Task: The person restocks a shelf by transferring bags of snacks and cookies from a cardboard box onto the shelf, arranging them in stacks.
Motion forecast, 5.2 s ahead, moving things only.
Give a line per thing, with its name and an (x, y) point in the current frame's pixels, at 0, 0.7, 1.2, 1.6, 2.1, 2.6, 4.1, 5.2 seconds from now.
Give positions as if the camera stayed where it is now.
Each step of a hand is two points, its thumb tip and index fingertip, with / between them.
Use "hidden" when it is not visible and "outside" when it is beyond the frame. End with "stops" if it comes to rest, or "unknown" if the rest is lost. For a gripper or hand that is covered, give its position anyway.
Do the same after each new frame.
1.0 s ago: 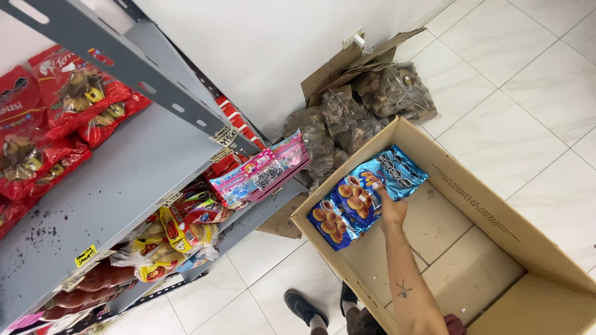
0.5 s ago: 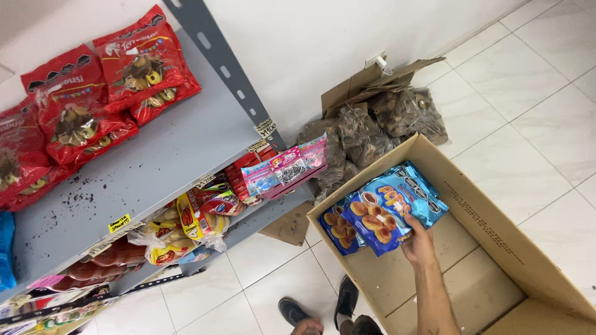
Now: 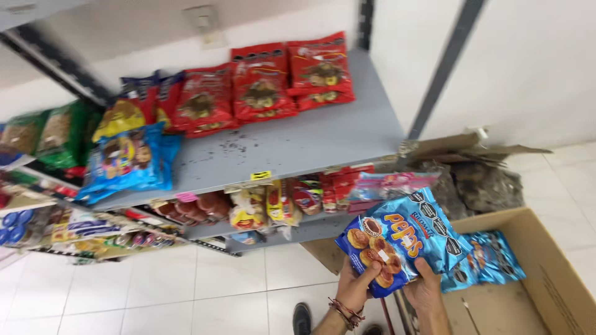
blue Pepas cookie bag: (398, 242) (245, 163) (242, 155) (229, 147) (229, 147) (229, 147) hidden hidden
blue Pepas cookie bag: (456, 272) (456, 272) (456, 272) (456, 272) (456, 272) (432, 259) (504, 300) outside
blue Pepas cookie bag: (491, 258) (491, 258) (491, 258) (491, 258) (491, 258) (491, 258) (491, 258) (468, 269)
left hand: (378, 263)/(366, 243) (192, 178)/(182, 176) (201, 186)/(192, 176) (263, 242)/(260, 234) (390, 287)/(381, 294) (432, 274)/(423, 283) (476, 280)/(457, 282) (474, 271)/(445, 264)
right hand: (415, 257)/(411, 232) (253, 163)/(258, 155) (241, 166)/(261, 147) (302, 253)/(293, 246) (450, 306)/(452, 297) (448, 269)/(441, 271) (481, 319)/(471, 314) (471, 279)/(456, 285)

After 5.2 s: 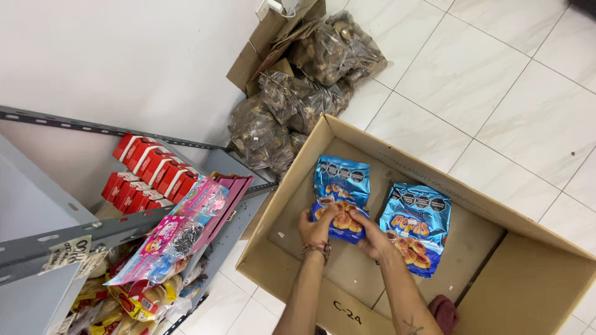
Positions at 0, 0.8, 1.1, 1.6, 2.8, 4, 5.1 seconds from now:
blue Pepas cookie bag: (414, 228) (414, 228) (414, 228) (420, 235) (395, 263) outside outside
blue Pepas cookie bag: (340, 197) (373, 261) (386, 257) (414, 230) (395, 253) outside outside
left hand: (341, 206)/(321, 209) (367, 258)/(365, 254) (383, 278)/(380, 255) (401, 240)/(381, 207) (389, 293)/(381, 252) outside outside
right hand: (346, 208)/(345, 214) (390, 268)/(380, 260) (403, 268)/(402, 254) (413, 251)/(432, 244) (427, 248)/(394, 235) outside/(25, 332) outside

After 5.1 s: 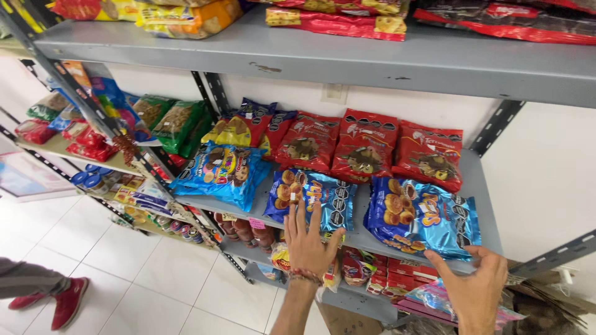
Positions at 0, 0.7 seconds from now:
left hand: (343, 228)/(318, 201) (311, 275)/(292, 246)
right hand: (431, 255)/(468, 251) (406, 281)/(426, 251)

